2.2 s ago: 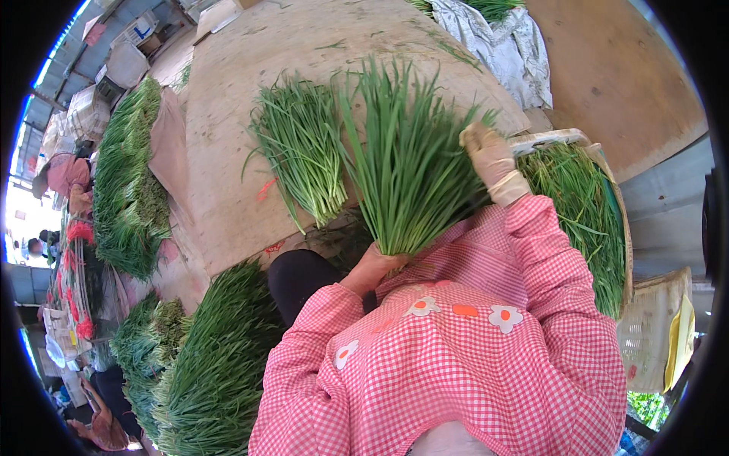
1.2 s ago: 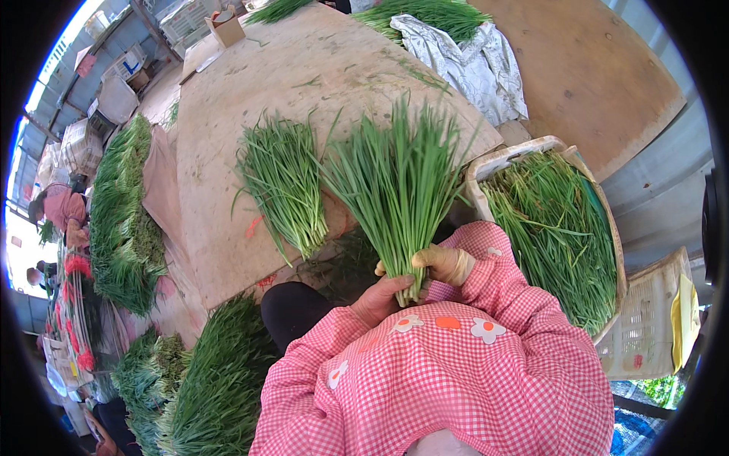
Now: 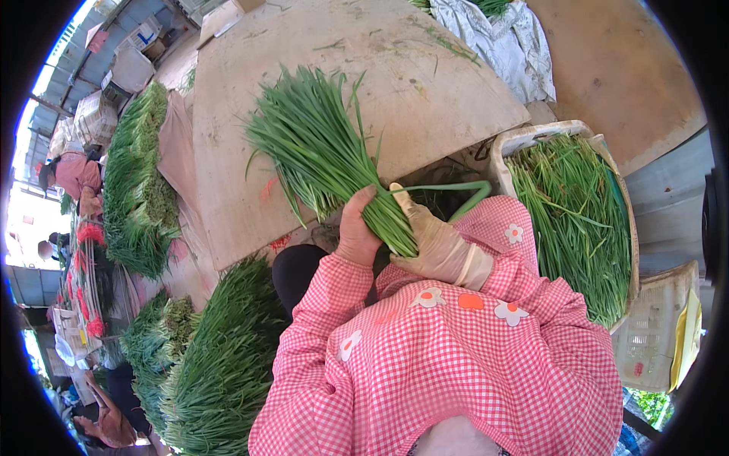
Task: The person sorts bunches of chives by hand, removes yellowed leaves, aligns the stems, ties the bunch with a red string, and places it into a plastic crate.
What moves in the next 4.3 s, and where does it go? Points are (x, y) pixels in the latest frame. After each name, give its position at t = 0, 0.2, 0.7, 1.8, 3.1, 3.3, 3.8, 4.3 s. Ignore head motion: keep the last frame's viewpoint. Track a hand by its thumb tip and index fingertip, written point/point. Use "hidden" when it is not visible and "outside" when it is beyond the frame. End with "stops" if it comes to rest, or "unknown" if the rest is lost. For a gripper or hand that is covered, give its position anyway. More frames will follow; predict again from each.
bunch of green chives: (336, 165) (324, 164) (363, 147) (385, 80) (269, 183) (273, 194) (242, 223) (216, 242)
left hand: (372, 187)/(381, 177) (361, 189)/(366, 177) (398, 210)/(395, 190) (398, 140)/(387, 108) (307, 171)/(319, 165) (293, 176)/(309, 172) (238, 205)/(243, 190) (238, 236)/(239, 211)
right hand: (397, 255)/(401, 188) (428, 269)/(428, 212) (375, 170)/(375, 182) (379, 130)/(383, 90) (366, 248)/(351, 246) (376, 262)/(364, 259) (430, 245)/(428, 227) (376, 213)/(382, 211)

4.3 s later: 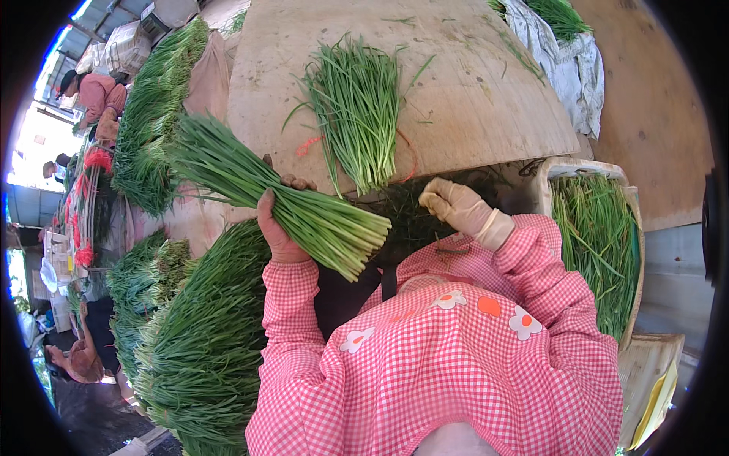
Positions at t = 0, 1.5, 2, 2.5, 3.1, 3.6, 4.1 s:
bunch of green chives: (279, 199) (361, 109) (354, 108) stops
bunch of chives with yellowed leaves: hidden hidden (551, 253) (555, 259) (585, 257) (625, 99) (481, 173)
left hand: (269, 190)/(275, 163) (365, 130)/(342, 92) (355, 125)/(336, 90) (347, 126)/(322, 88) (331, 105)/(298, 71) (475, 119)/(502, 148) (433, 184)/(450, 200)
right hand: (422, 200)/(426, 199) (389, 176)/(391, 168) (535, 234)/(564, 221) (544, 242)/(553, 226) (584, 225)/(580, 217) (605, 116)/(622, 76) (429, 213)/(431, 183)

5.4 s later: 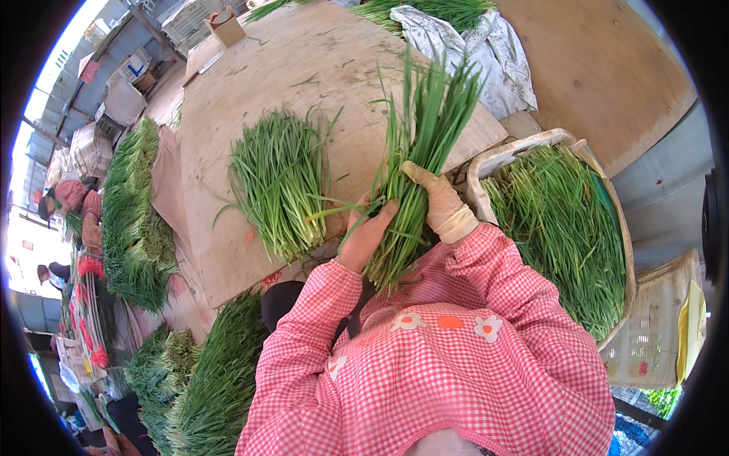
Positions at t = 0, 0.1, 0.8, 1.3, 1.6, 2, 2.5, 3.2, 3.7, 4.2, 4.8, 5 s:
bunch of chives with yellowed leaves: (416, 177) (419, 177) (415, 194) (461, 174) (480, 141) (444, 91) (361, 101) (259, 237) (285, 243) (290, 256) (289, 247) (283, 245)
left hand: (393, 204)/(389, 194) (379, 198)/(384, 195) (391, 210)/(397, 201) (403, 289)/(403, 280) (392, 279)/(388, 268) (406, 158)/(352, 88) (381, 115)/(358, 103) (212, 231)/(218, 229) (231, 237)/(238, 235) (233, 250)/(238, 245) (233, 237)/(238, 238) (227, 240)/(233, 241)
right hand: (408, 166)/(400, 164) (416, 167)/(409, 164) (402, 195)/(402, 188) (470, 138)/(465, 148) (475, 121)/(473, 126) (430, 81)/(428, 78) (376, 133)/(366, 129) (419, 210)/(406, 204) (394, 211)/(370, 215) (407, 227)/(396, 211) (515, 165)/(504, 177) (453, 232)/(450, 211)

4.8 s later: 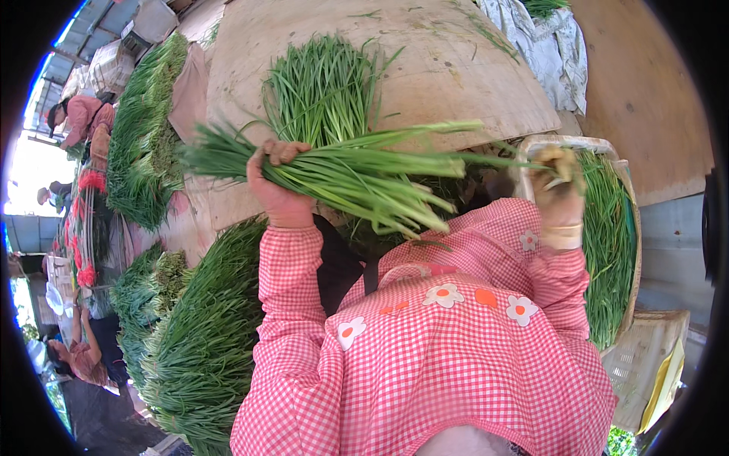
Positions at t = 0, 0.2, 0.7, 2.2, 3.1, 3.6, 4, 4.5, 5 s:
bunch of chives with yellowed leaves: (325, 173) (316, 170) (345, 191) (314, 178) (325, 184) (328, 206) stops
left hand: (261, 150)/(268, 153) (253, 153)/(259, 156) (299, 166)/(308, 170) (249, 186)/(270, 162) (265, 187)/(287, 169) (276, 189)/(288, 195) (274, 191)/(285, 194) (269, 194)/(280, 199) (264, 201)/(279, 191)
right hand: (579, 156)/(567, 163) (500, 201)/(502, 180) (445, 147)/(440, 151) (416, 224)/(417, 191) (465, 164)/(453, 169) (389, 195)/(383, 186) (491, 177)/(485, 183) (434, 187)/(426, 173) (450, 189)/(446, 171)

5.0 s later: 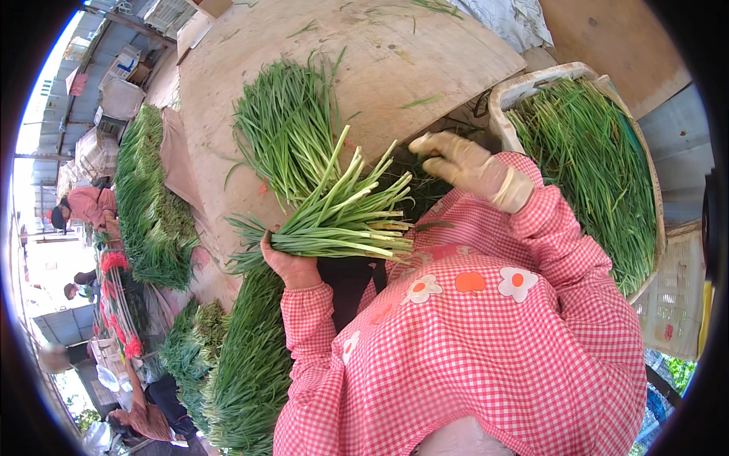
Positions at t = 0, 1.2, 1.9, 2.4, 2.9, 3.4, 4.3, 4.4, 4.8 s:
bunch of chives with yellowed leaves: (322, 222) (318, 225) (318, 221) (331, 219) (332, 220) (328, 221) (337, 225) stops
left hand: (266, 233)/(276, 220) (263, 234)/(273, 219) (266, 232)/(272, 230) (283, 223)/(290, 219) (282, 227)/(289, 223) (276, 234)/(281, 232) stops
right hand: (426, 168)/(419, 151) (388, 216)/(377, 179) (413, 216)/(396, 180) (386, 146)/(384, 150) (422, 180)/(413, 193) (447, 146)/(437, 157) (418, 199)/(412, 208) (451, 168)/(438, 185) (419, 161)/(411, 164)

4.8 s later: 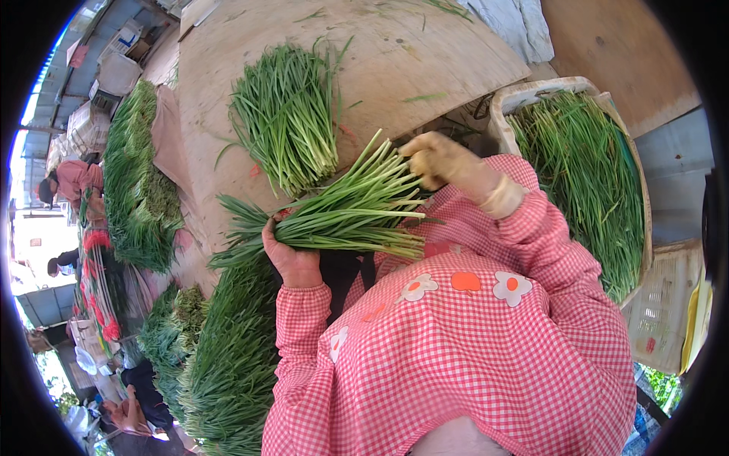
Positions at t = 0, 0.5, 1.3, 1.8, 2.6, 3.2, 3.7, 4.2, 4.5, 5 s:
bunch of chives with yellowed leaves: (327, 217) (307, 206) (311, 201) (325, 209) (336, 197) (339, 196) (281, 178) (302, 187) (291, 187) (298, 191)
left hand: (269, 221)/(275, 218) (250, 226)/(260, 209) (257, 220)/(263, 211) (282, 219)/(295, 200) (281, 219)/(297, 197) (274, 204)/(286, 191) (234, 220)/(245, 192) (247, 221)/(260, 196) (241, 229)/(251, 205) (245, 227)/(258, 204)
right hand: (418, 154)/(409, 157) (424, 164)/(419, 165) (399, 232)/(382, 183) (401, 136)/(400, 141) (355, 222)/(349, 206) (400, 234)/(402, 241) (469, 230)/(469, 212) (323, 232)/(334, 249) (541, 182)/(536, 201) (386, 187)/(378, 183)

